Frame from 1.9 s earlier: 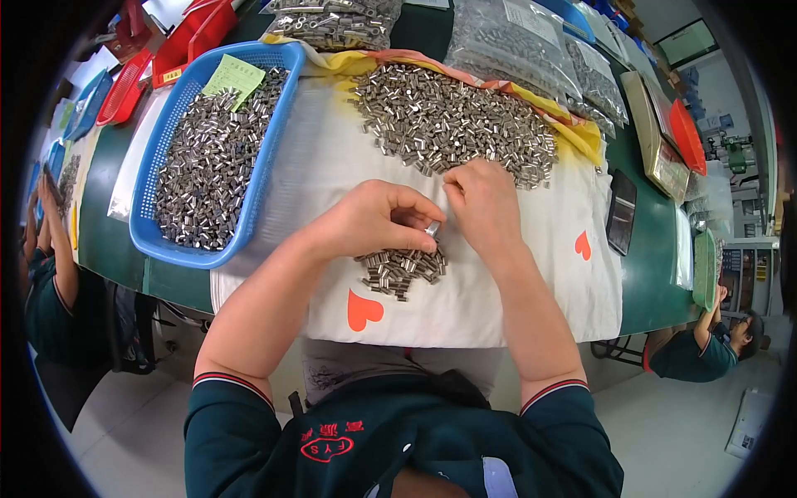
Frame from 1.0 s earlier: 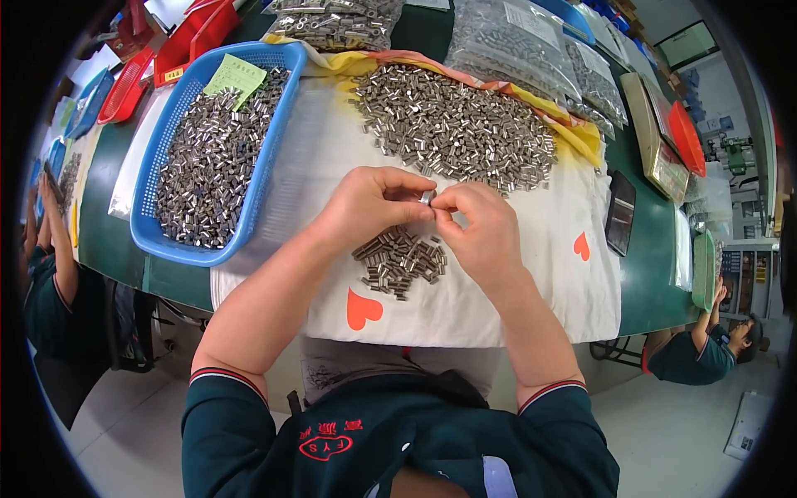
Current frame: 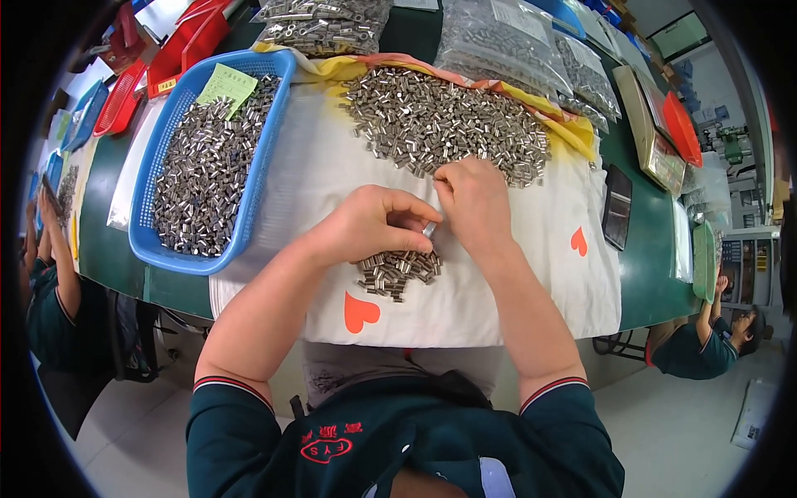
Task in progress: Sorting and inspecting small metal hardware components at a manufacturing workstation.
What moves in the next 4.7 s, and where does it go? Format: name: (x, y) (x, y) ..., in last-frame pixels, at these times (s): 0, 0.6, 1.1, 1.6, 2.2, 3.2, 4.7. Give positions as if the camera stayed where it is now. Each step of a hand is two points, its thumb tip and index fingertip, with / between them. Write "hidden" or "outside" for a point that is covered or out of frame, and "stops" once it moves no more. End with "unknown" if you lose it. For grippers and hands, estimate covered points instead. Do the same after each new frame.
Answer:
round metal ring gauge: (430, 229) (423, 201) (421, 198) (427, 222) (425, 198) stops
left hand: (428, 248)/(437, 222) (419, 211)/(426, 186) (420, 213)/(425, 188) (422, 242)/(433, 216) (421, 213)/(427, 188) stops
right hand: (440, 182)/(442, 179) (439, 213)/(437, 203) (436, 212)/(440, 202) (451, 186)/(450, 179) (442, 208)/(440, 203) (459, 189)/(458, 184) (449, 198)/(448, 194)

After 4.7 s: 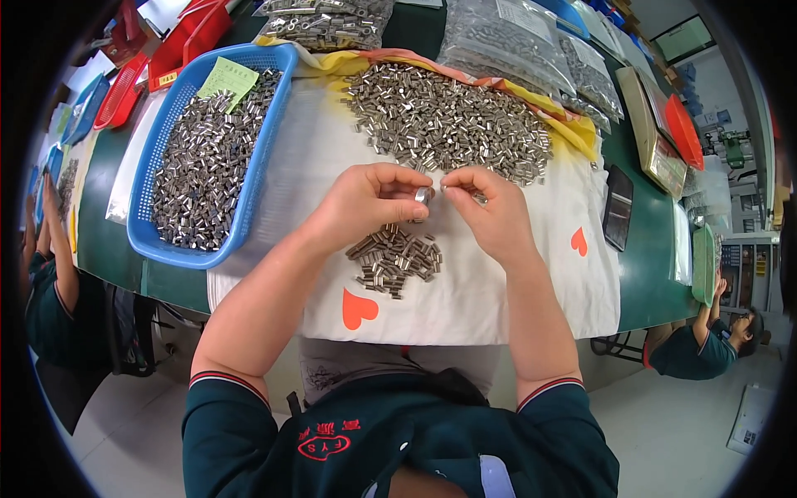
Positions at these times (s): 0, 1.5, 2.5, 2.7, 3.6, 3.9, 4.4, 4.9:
round metal ring gauge: (423, 195) (426, 204) (424, 199) (426, 197) (427, 214) (423, 196) (423, 195) (428, 214)
left hand: (422, 212)/(429, 186) (423, 220)/(432, 196) (422, 214)/(430, 190) (423, 212)/(429, 186) (422, 230)/(433, 206) (421, 210)/(428, 186) (421, 208)/(426, 184) (424, 232)/(434, 206)
right hand: (449, 194)/(447, 191) (438, 210)/(441, 201) (447, 206)/(443, 199) (440, 208)/(441, 201) (471, 193)/(468, 185) (448, 203)/(442, 196) (442, 205)/(444, 199) (480, 190)/(480, 185)

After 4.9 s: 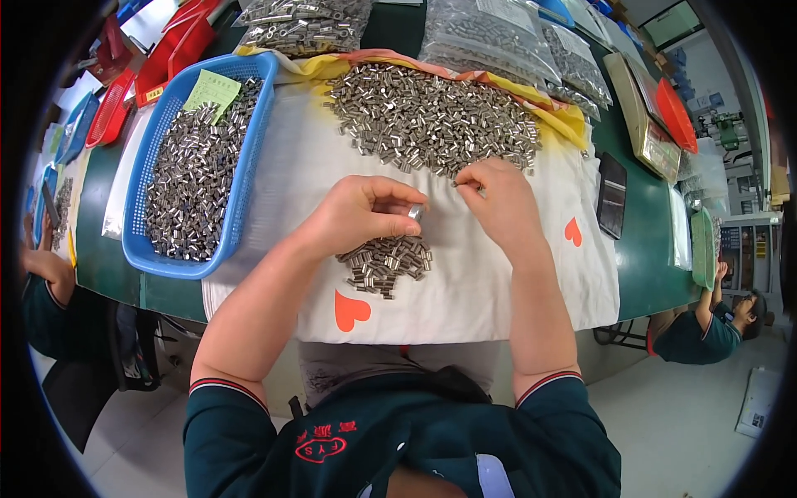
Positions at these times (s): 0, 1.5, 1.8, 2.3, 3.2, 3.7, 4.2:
round metal ring gauge: (415, 213) (406, 191) (411, 208) (413, 224) (403, 210) (399, 190) (409, 199)
left hand: (412, 231)/(420, 204) (405, 206)/(409, 181) (409, 220)/(416, 194) (410, 240)/(420, 216) (401, 221)/(407, 195) (394, 200)/(404, 174) (404, 213)/(412, 182)
right hand: (467, 186)/(467, 180) (423, 206)/(423, 196) (459, 186)/(463, 178) (462, 187)/(462, 186) (428, 210)/(430, 200) (467, 188)/(465, 186) (428, 209)/(427, 202)

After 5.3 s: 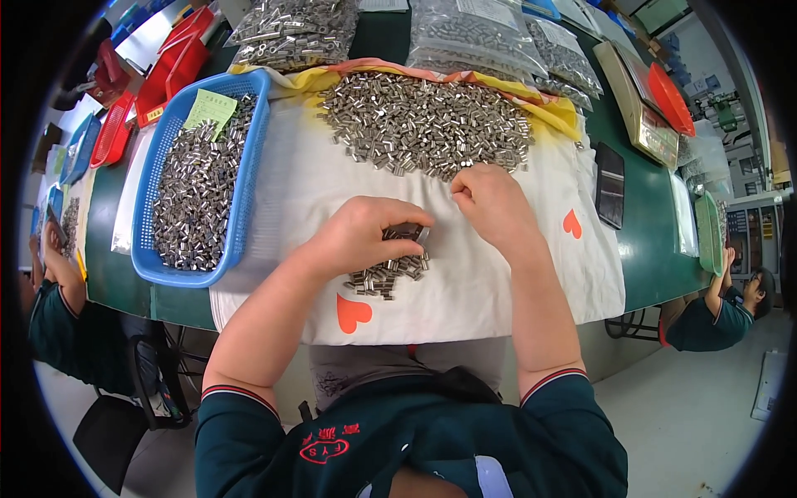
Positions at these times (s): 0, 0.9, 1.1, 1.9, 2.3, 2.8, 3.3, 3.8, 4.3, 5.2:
round metal ring gauge: (423, 234) (410, 198) (406, 199) (412, 208) (417, 212) (410, 197) (407, 199) (411, 212) (408, 202) (417, 219)
left hand: (414, 246)/(425, 218) (405, 213)/(410, 186) (406, 215)/(412, 188) (410, 225)/(417, 198) (414, 228)/(422, 199) (407, 212)/(412, 186) (403, 213)/(409, 185) (407, 229)/(414, 202) (408, 218)/(414, 192) (414, 234)/(418, 207)
right hand: (463, 192)/(462, 190) (425, 208)/(426, 203) (426, 209)/(427, 202) (454, 184)/(455, 181) (441, 201)/(439, 194) (424, 206)/(426, 202) (424, 207)/(425, 204) (450, 192)/(448, 187) (450, 192)/(451, 188) (441, 198)/(447, 188)

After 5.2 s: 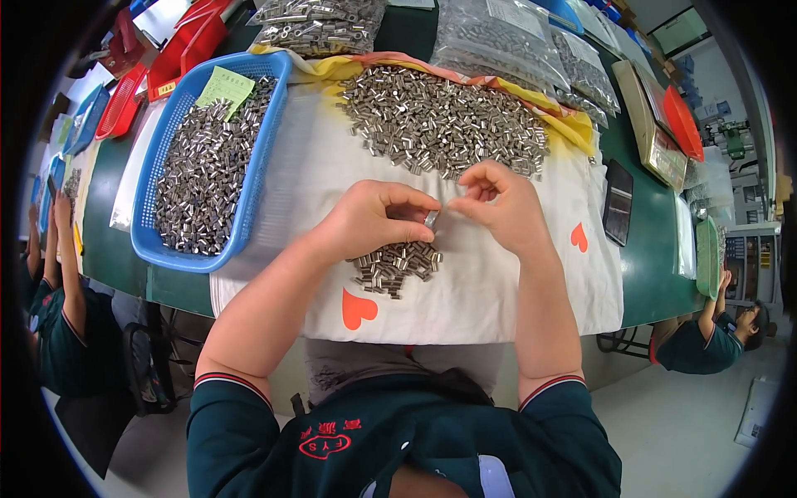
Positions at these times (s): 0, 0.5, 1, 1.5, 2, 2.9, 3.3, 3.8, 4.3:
round metal ring gauge: (431, 219) (425, 196) (421, 193) (432, 213) (420, 192) (431, 226) (423, 202) (423, 198) (434, 224)
left hand: (427, 233)/(432, 207) (422, 212)/(428, 185) (417, 208)/(421, 182) (426, 230)/(431, 204) (417, 206)/(422, 180) (427, 245)/(434, 218) (423, 221)/(429, 195) (421, 211)/(428, 186) (426, 241)/(437, 214)
right hand: (455, 199)/(462, 190) (444, 186)/(445, 179) (434, 202)/(437, 194) (459, 177)/(456, 170) (441, 199)/(440, 193) (450, 174)/(452, 171) (451, 193)/(447, 187) (435, 210)/(436, 202) (464, 180)/(470, 179)

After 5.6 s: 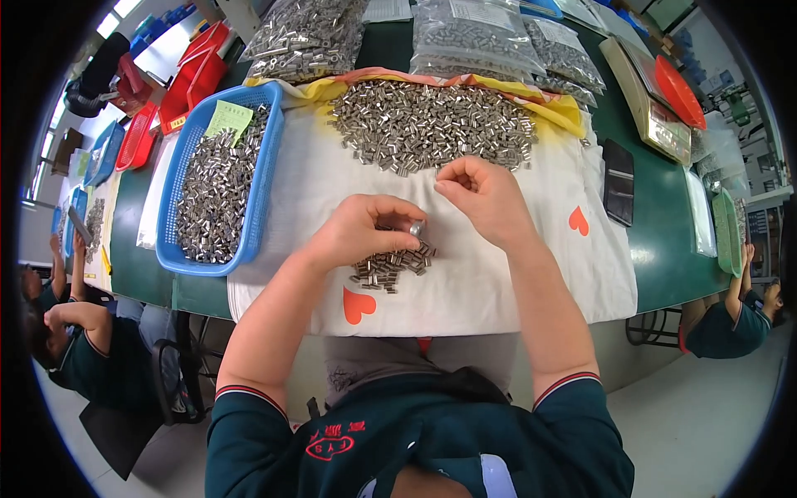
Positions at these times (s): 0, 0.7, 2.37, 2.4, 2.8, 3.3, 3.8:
round metal ring gauge: (416, 229) (403, 218) (340, 227) stops
handful of small metal sleeves: hidden (395, 260) (374, 270) (374, 270) (382, 275) (383, 273) hidden
left hand: (413, 240)/(419, 215) (400, 232)/(404, 207) (346, 234)/(347, 215) (346, 235)/(346, 215) (341, 261)/(335, 238) (337, 262)/(333, 244) (342, 268)/(338, 249)
right hand: (442, 187)/(441, 180) (419, 229)/(422, 221) (382, 296)/(369, 262) (382, 295)/(370, 262) (390, 286)/(384, 269) (392, 277)/(399, 268) (359, 203)/(377, 210)

